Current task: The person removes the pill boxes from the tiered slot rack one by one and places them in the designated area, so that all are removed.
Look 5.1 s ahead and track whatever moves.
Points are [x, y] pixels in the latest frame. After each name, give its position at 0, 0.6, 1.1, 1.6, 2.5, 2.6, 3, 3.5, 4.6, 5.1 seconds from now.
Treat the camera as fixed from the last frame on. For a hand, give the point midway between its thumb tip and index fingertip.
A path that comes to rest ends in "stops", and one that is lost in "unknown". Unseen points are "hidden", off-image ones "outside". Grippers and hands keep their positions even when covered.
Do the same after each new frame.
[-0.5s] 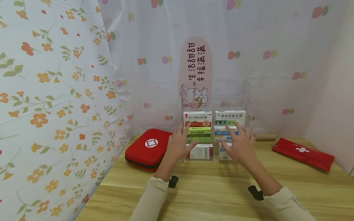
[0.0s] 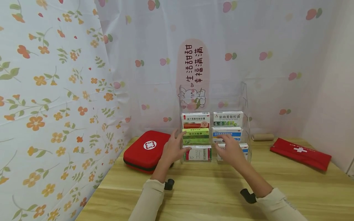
white pill box with pink and green ends: [198, 153] [198, 153] [196, 154] [195, 153] [197, 149] [198, 149] [199, 147] [204, 144] [204, 165] [202, 169]
right hand: [217, 141] [207, 147] [207, 149] [206, 150] [208, 143] [208, 143] [211, 141] [219, 140] [218, 158] [214, 162]

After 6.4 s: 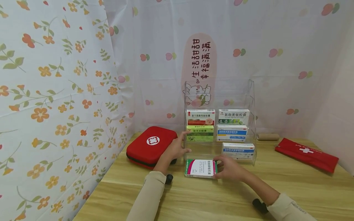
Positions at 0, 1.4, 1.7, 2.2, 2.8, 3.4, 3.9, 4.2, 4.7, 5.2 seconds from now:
blue and white pill box: [238, 151] [238, 151] [238, 151] [238, 151] [238, 151] [238, 150] [237, 151] [234, 152] [231, 150] [230, 143]
right hand: [215, 170] [214, 173] [214, 172] [220, 165] [242, 150] [248, 148] [248, 150] [246, 151] [242, 149] [243, 142]

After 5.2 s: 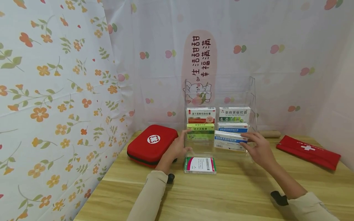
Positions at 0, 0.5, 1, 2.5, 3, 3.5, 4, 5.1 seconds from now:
blue and white pill box: [231, 142] [232, 141] [234, 145] [236, 164] [236, 165] stops
right hand: [243, 140] [246, 141] [250, 144] [249, 158] [248, 157] [247, 162] [247, 164] [248, 169]

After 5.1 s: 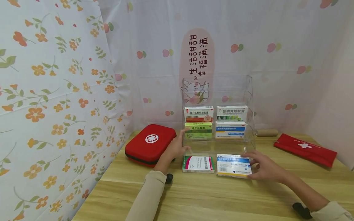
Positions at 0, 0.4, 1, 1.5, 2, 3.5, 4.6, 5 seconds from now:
right hand: [246, 167] [245, 170] [244, 168] [245, 169] [244, 168] [249, 141] [244, 128] [242, 126]

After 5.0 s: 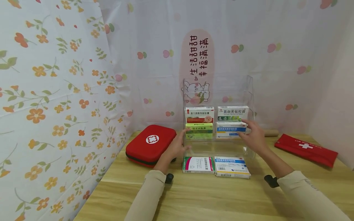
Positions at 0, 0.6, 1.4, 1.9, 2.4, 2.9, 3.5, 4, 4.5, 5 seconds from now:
blue and white pill box: [231, 130] [231, 130] [229, 130] [229, 126] [229, 125] [228, 129] [227, 136] [225, 142] [223, 146] [219, 152]
right hand: [243, 127] [241, 129] [240, 128] [241, 123] [243, 122] [243, 127] [241, 134] [239, 141] [237, 146] [233, 153]

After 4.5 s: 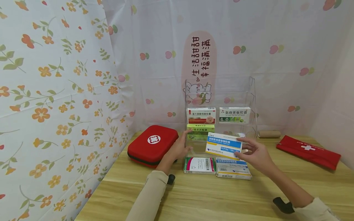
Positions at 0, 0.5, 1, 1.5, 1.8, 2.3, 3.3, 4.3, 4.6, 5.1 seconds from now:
blue and white pill box: [224, 146] [220, 153] [216, 161] [213, 168] [212, 170] [209, 175] [204, 177] [202, 179] [202, 180] [200, 182]
right hand: [238, 147] [234, 154] [229, 161] [225, 167] [224, 169] [221, 172] [217, 179] [215, 179] [215, 182] [214, 185]

